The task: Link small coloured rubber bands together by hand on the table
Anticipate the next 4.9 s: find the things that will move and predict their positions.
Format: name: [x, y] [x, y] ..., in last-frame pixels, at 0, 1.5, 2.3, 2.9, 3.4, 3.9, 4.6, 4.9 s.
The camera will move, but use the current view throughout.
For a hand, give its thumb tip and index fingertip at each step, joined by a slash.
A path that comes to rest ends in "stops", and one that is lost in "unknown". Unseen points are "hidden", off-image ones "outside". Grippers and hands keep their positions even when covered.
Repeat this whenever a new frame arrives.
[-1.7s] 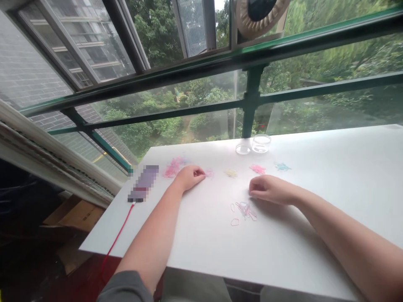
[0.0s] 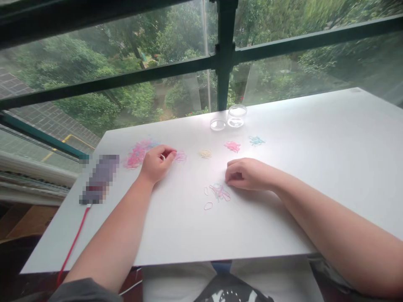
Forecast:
teal rubber band: hidden [219, 171] [219, 172] [217, 170] [218, 168] [219, 172] [220, 162] [222, 162]
left hand: [174, 154]/[175, 154] [217, 173]/[218, 173] [217, 173]/[215, 173] [215, 171]/[215, 174] [212, 170]/[212, 172] [215, 174]/[214, 176] [208, 165]/[208, 168] [211, 168]/[210, 173]
right hand: [233, 182]/[230, 185] [226, 168]/[224, 172] [225, 172]/[225, 175] [225, 170]/[225, 173] [227, 167]/[228, 170] [226, 172]/[228, 173] [234, 160]/[235, 162] [236, 158]/[236, 161]

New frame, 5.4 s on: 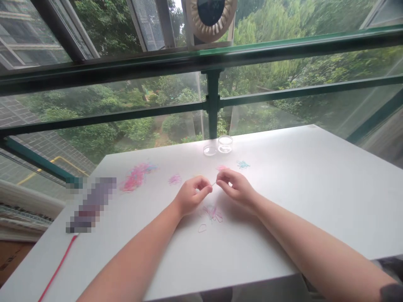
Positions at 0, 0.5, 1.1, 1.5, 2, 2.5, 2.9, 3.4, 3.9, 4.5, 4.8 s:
teal rubber band: [213, 185] [243, 160] [244, 163] hidden hidden hidden hidden hidden hidden hidden hidden
left hand: [210, 187]/[210, 190] [207, 190]/[208, 197] [207, 190]/[207, 197] [204, 193]/[207, 197] [196, 211]/[204, 207] [195, 211]/[203, 206] [198, 209]/[201, 212] [205, 192]/[207, 194] [205, 193]/[207, 195] [209, 194]/[209, 195] [205, 188]/[204, 190]
right hand: [219, 181]/[221, 185] [245, 160]/[244, 161] [248, 162]/[245, 163] [260, 146]/[258, 159] [224, 183]/[223, 185] [222, 207]/[217, 208] [221, 211]/[217, 215] [214, 197]/[210, 194] [213, 193]/[213, 195] [213, 192]/[215, 195] [219, 186]/[222, 189]

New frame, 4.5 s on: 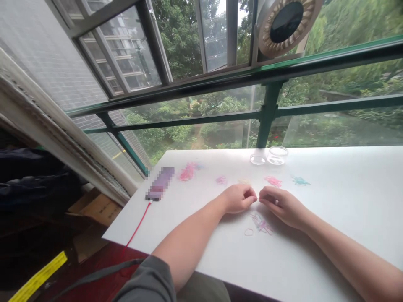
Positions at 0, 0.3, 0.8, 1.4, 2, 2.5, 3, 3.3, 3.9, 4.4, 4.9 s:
yellow rubber band: [258, 200] [259, 194] [258, 193] [260, 196] [257, 200] [258, 199] [260, 194] [250, 194] [242, 180] hidden hidden
left hand: [256, 200]/[255, 201] [251, 193]/[250, 195] [249, 192]/[248, 194] [253, 197]/[252, 199] [257, 201]/[252, 201] [254, 201]/[253, 203] [250, 196]/[248, 198] [248, 196]/[246, 198] [240, 178]/[239, 179] [237, 177]/[238, 178] [249, 227]/[257, 205]
right hand: [262, 199]/[263, 203] [269, 195]/[272, 199] [269, 194]/[270, 199] [268, 195]/[268, 198] [262, 201]/[261, 203] [265, 200]/[264, 202] [273, 194]/[273, 197] [274, 191]/[275, 194] [269, 197]/[269, 199] stops

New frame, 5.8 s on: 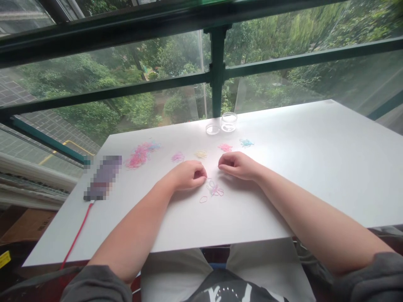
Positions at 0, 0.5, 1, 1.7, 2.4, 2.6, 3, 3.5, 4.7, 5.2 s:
purple rubber band: [209, 181] [209, 177] [211, 176] [212, 171] [214, 165] [213, 162] [214, 161] [211, 168] [184, 159] [178, 157]
left hand: [204, 180]/[205, 181] [206, 178]/[205, 179] [210, 180]/[208, 179] [210, 171]/[209, 172] [204, 168]/[204, 171] [202, 166]/[202, 168] [201, 167]/[201, 169] [207, 170]/[207, 172] [182, 160]/[183, 160] [174, 158]/[177, 156]
right hand: [221, 168]/[222, 170] [214, 179]/[215, 178] [217, 173]/[216, 176] [216, 172]/[216, 174] [226, 163]/[226, 166] [225, 161]/[226, 165] [229, 158]/[229, 162] [223, 161]/[223, 165] [221, 170]/[223, 174] [220, 169]/[222, 173]

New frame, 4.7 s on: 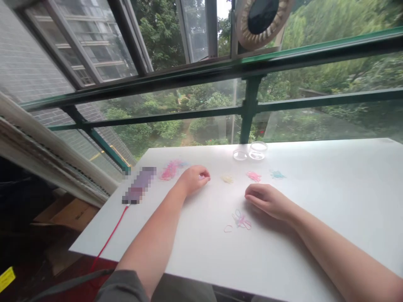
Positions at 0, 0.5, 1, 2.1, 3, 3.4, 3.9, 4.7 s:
left hand: [208, 179]/[208, 179] [200, 175]/[202, 174] [201, 175]/[201, 173] [201, 177]/[203, 170] [207, 181]/[207, 170] [205, 177]/[207, 172] [205, 171]/[205, 167] [230, 209]/[238, 208]
right hand: [248, 197]/[249, 201] [247, 196]/[249, 201] [247, 196]/[248, 201] [247, 197]/[248, 201] [246, 198]/[247, 201] [246, 197]/[247, 201] [247, 198]/[247, 200] [246, 216]/[243, 217]

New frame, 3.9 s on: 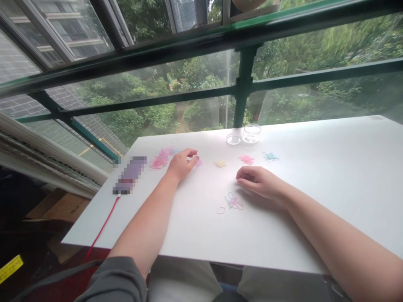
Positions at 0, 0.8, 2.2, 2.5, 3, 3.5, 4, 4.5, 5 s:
pink rubber band: hidden hidden hidden hidden hidden hidden [237, 191] [231, 182] [229, 181]
left hand: [197, 158]/[198, 154] [223, 194]/[231, 192] [232, 195]/[232, 193] [233, 195]/[231, 193] [233, 198]/[230, 194] [228, 191]/[229, 193] [228, 191]/[227, 192] [229, 186]/[227, 186] [230, 182]/[228, 184]
right hand: [240, 183]/[240, 184] [239, 199]/[236, 201] [241, 193]/[240, 195] [240, 193]/[240, 195] [241, 192]/[240, 194] [242, 192]/[241, 194] [247, 192]/[242, 195] [237, 194]/[234, 187] [232, 185]/[233, 182]

